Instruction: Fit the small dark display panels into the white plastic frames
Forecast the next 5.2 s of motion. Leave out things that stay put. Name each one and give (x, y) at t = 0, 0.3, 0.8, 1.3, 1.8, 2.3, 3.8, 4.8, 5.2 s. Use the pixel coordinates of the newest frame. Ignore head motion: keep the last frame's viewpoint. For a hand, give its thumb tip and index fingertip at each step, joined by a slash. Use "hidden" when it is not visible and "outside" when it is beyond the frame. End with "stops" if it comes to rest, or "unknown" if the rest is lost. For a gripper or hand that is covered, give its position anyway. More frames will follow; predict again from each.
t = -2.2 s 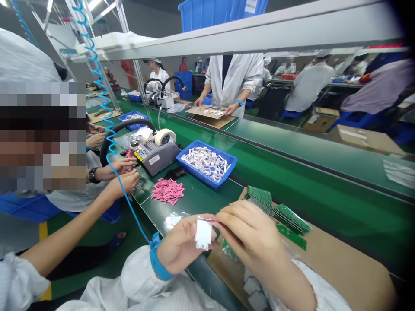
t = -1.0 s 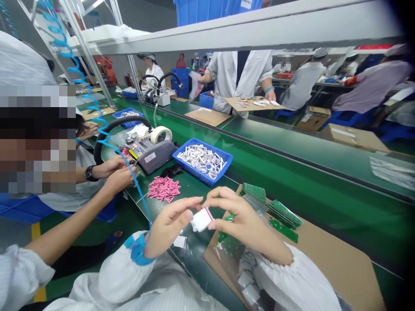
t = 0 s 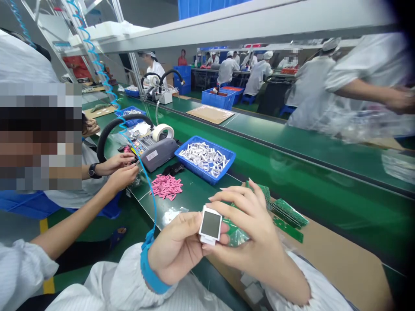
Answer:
white-framed display module: (211, 225) (204, 222) (194, 257) stops
white plastic frame: hidden hidden hidden hidden hidden (199, 172) (182, 211) (199, 240) (197, 234)
small dark display panel: hidden hidden hidden hidden hidden hidden (203, 213) (215, 225) (211, 217)
left hand: (208, 214)/(223, 224) (202, 223)/(211, 220) (193, 262)/(207, 264) (193, 254)/(204, 236) (187, 218)/(196, 212) (178, 194)/(186, 191) (176, 208)/(190, 202) (190, 240)/(216, 244) (189, 237)/(211, 235)
right hand: (202, 236)/(207, 213) (218, 229)/(222, 187) (222, 218)/(221, 212) (219, 206)/(217, 204) (200, 163)/(202, 160) (199, 168)/(197, 171) (207, 210)/(200, 205) (228, 213)/(225, 223) (217, 208)/(217, 217)

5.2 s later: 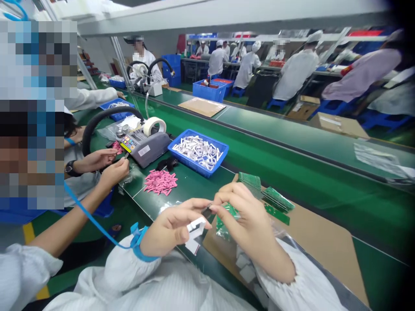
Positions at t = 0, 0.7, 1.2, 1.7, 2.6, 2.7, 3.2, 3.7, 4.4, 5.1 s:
white plastic frame: (196, 228) (147, 195) (151, 195) (150, 197) (167, 213) (176, 218) (176, 223) (178, 226) (188, 240) (184, 228)
small dark display panel: (209, 210) (158, 188) (162, 190) (163, 191) (182, 204) (185, 205) (201, 213) (197, 210) (201, 209) (194, 205)
left hand: (188, 231)/(209, 227) (139, 189)/(157, 188) (144, 191)/(162, 191) (143, 193)/(162, 192) (160, 210)/(181, 213) (168, 214)/(188, 217) (168, 215)/(198, 219) (172, 226)/(196, 224) (182, 252)/(204, 232) (177, 236)/(196, 223)
right hand: (214, 201)/(215, 210) (191, 218)/(191, 223) (192, 217)/(192, 222) (203, 223)/(202, 229) (181, 225)/(184, 190) (184, 214)/(184, 201) (210, 236)/(201, 200) (206, 212)/(208, 199) (206, 200)/(207, 209) (201, 200)/(199, 207)

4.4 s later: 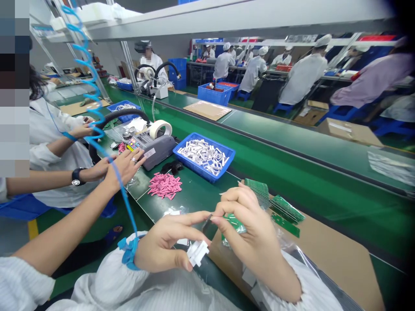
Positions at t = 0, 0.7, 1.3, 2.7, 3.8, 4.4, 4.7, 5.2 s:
white plastic frame: (198, 252) (193, 239) (162, 210) (201, 213) (204, 219) (208, 226) (218, 231) (198, 228)
small dark display panel: (211, 219) (203, 214) (180, 202) (203, 214) (204, 219) (208, 226) (218, 232) (198, 228)
white backlight plate: hidden hidden hidden hidden hidden hidden (259, 231) (213, 218)
left hand: (192, 266)/(214, 244) (186, 248)/(206, 234) (153, 203)/(174, 207) (194, 205)/(212, 208) (198, 213)/(211, 210) (201, 219)/(214, 219) (215, 224)/(229, 227) (192, 224)/(204, 215)
right hand: (216, 210)/(217, 220) (210, 208)/(208, 216) (190, 202)/(191, 204) (212, 217)/(212, 209) (247, 219)/(248, 229) (267, 250)/(260, 249) (257, 222)/(242, 223) (210, 208)/(203, 205)

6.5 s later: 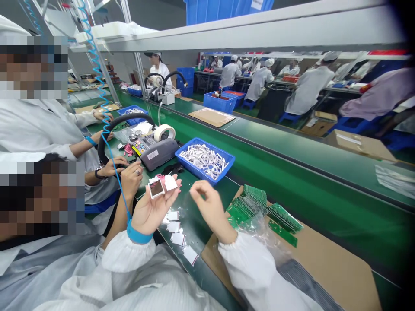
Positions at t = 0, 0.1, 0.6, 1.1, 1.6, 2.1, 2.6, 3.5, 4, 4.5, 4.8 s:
white plastic frame: (156, 187) (159, 192) (193, 221) (220, 226) (214, 216) (191, 212) (169, 220) (220, 228) (212, 213) (225, 225) (224, 228)
small dark display panel: (156, 187) (159, 192) (193, 221) (220, 226) (212, 220) hidden hidden hidden hidden hidden hidden
white backlight plate: (170, 182) (173, 185) (214, 220) (259, 210) (218, 215) (191, 210) (170, 218) (220, 228) (212, 212) hidden hidden
pink connector strip: hidden hidden hidden hidden hidden hidden hidden (226, 238) (219, 221) (227, 228) (226, 230)
left hand: (152, 182)/(165, 179) (153, 184)/(166, 183) (187, 212)/(208, 215) (209, 224)/(227, 213) (217, 224)/(222, 207) (187, 209)/(193, 209) (164, 214)/(176, 215) (215, 225)/(227, 220) (207, 211)/(216, 203) (213, 231)/(232, 219) (216, 233)/(232, 226)
right hand: (190, 192)/(189, 197) (183, 205)/(185, 207) (230, 210)/(208, 205) (267, 214)/(248, 193) (233, 225)/(218, 217) (198, 198)/(194, 191) (171, 195)/(174, 196) (245, 225)/(236, 237) (216, 228)/(226, 209) (226, 227)/(228, 226) (221, 230)/(229, 227)

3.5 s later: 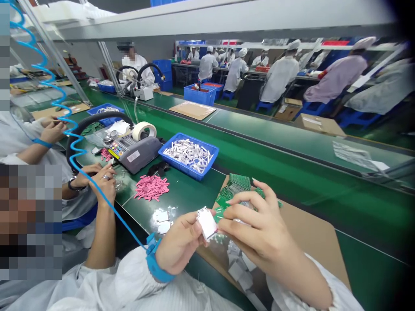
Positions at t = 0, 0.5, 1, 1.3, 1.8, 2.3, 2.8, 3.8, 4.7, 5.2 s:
white plastic frame: (207, 223) (198, 209) (212, 219) (211, 222) (215, 227) (216, 232) (223, 238) (162, 193) hidden hidden
small dark display panel: hidden hidden hidden hidden (214, 227) (215, 233) (221, 238) hidden hidden hidden
white backlight plate: (207, 223) (198, 208) hidden hidden hidden hidden hidden hidden hidden hidden
pink connector strip: (213, 233) (206, 216) (214, 222) (213, 224) hidden hidden hidden hidden hidden hidden
left hand: (202, 222)/(214, 213) (193, 209)/(201, 198) (201, 227)/(218, 212) (204, 228)/(219, 219) (211, 219)/(224, 223) (213, 225)/(230, 233) (217, 234)/(237, 239) (156, 200)/(163, 189) (154, 212)/(154, 206) (139, 194)/(139, 188)
right hand: (230, 216)/(223, 229) (202, 226)/(211, 203) (213, 222)/(215, 220) (208, 225)/(215, 221) (204, 233)/(213, 215) (205, 262)/(213, 217) (218, 276)/(220, 218) (221, 214)/(217, 199) (206, 215)/(205, 211) (203, 216)/(202, 212)

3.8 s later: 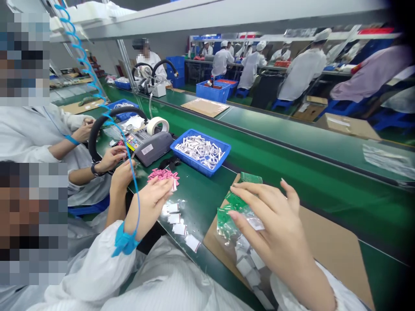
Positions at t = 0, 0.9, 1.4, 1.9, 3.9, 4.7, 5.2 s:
white plastic frame: (174, 185) hidden hidden hidden (176, 208) hidden hidden
white plastic frame: hidden hidden hidden hidden hidden (217, 156) (203, 173)
left hand: (169, 191)/(175, 180) (164, 204)/(164, 198) (151, 185)/(151, 180) (173, 208)/(176, 202) (210, 149)/(207, 143) (215, 154)/(218, 150) (211, 182)/(209, 173)
right hand: (235, 207)/(231, 193) (218, 208)/(216, 205) (214, 209)/(213, 206) (230, 205)/(228, 212) unknown

